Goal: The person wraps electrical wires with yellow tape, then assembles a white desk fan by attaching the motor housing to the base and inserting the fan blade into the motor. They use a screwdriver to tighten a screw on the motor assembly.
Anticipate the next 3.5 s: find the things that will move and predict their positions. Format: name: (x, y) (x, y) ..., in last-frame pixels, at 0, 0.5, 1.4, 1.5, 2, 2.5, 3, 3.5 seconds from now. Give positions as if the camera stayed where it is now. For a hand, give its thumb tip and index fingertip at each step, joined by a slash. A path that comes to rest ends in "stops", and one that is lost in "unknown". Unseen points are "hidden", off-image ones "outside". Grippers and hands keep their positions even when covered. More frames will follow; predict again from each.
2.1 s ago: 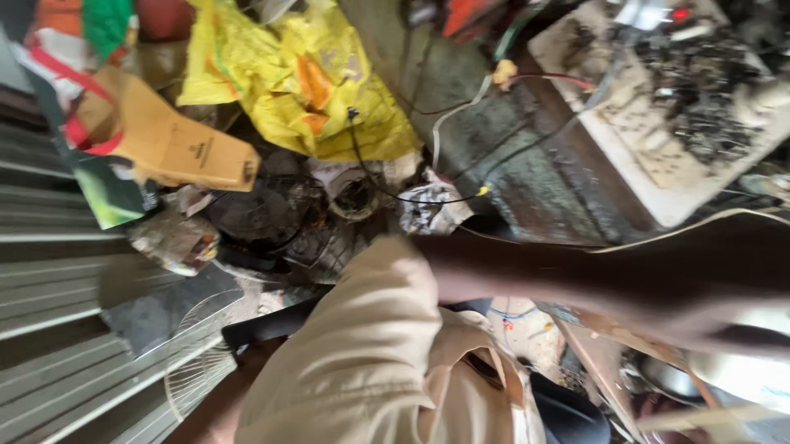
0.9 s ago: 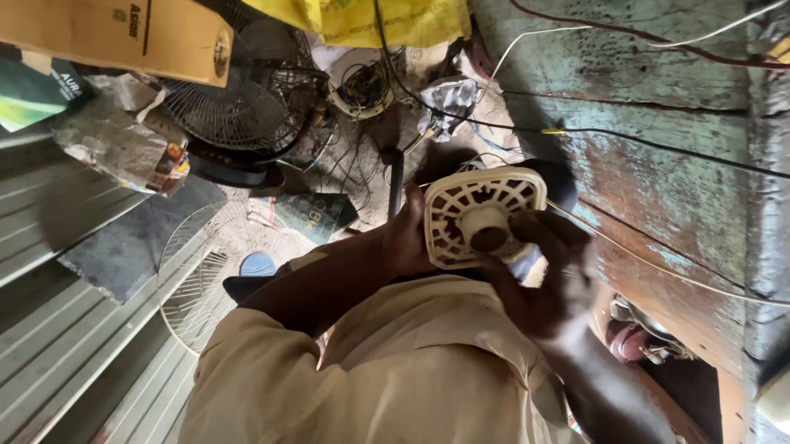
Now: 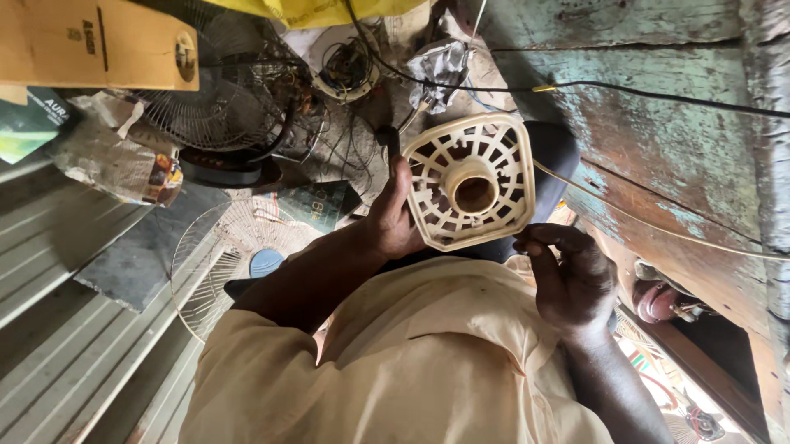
cream plastic slotted motor cover: (469, 183) (479, 187) (509, 221) (512, 223) (518, 231) (518, 232) (513, 217) (537, 238)
left hand: (398, 165)/(462, 159) (434, 210)/(440, 175) (467, 242)/(522, 196) (477, 247)/(529, 195) (489, 262)/(538, 209) (483, 259)/(536, 205) (456, 212)/(491, 188) (514, 272)/(554, 214)
right hand: (534, 247)/(541, 233) (542, 244)/(550, 237) (537, 240)/(550, 233) (538, 238)/(551, 233) (542, 239)/(570, 240) (542, 237)/(580, 243) (548, 229)/(584, 240) (557, 235)/(595, 247)

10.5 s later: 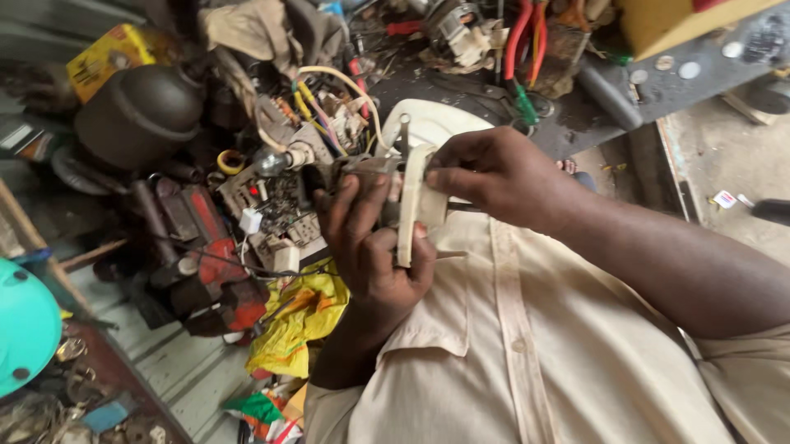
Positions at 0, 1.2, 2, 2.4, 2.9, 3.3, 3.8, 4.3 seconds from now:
cream plastic slotted motor cover: (417, 203) (415, 211) (413, 212) (415, 212) (414, 211) (414, 211) (415, 211) (413, 221)
left hand: (412, 223)/(392, 235) (410, 232)/(389, 243) (407, 234)/(388, 244) (409, 233)/(390, 242) (407, 232)/(390, 242) (405, 232)/(388, 242) (405, 231)/(386, 240) (401, 238)/(383, 249)

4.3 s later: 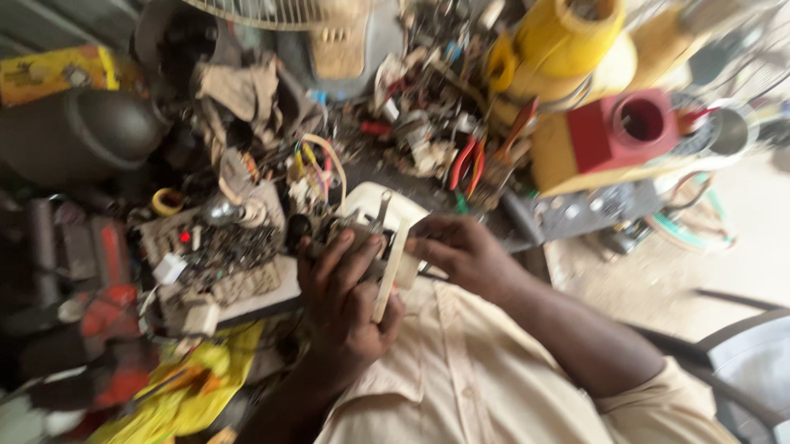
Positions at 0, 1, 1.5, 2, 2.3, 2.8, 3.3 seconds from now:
cream plastic slotted motor cover: (395, 269) (401, 260) (406, 264) (413, 267) stops
green-handled screwdriver: (460, 202) (460, 202) (460, 202) (505, 210) (539, 235) (518, 250) (518, 252)
left hand: (388, 282)/(371, 291) (395, 277)/(377, 281) (398, 277)/(381, 286) (408, 283)/(390, 289) unknown
right hand: (411, 246)/(406, 247) (440, 223)/(438, 221) (504, 190)/(512, 178) (501, 214)/(501, 199) (520, 241)/(522, 228) (498, 261)/(501, 257) (491, 263)/(495, 263)

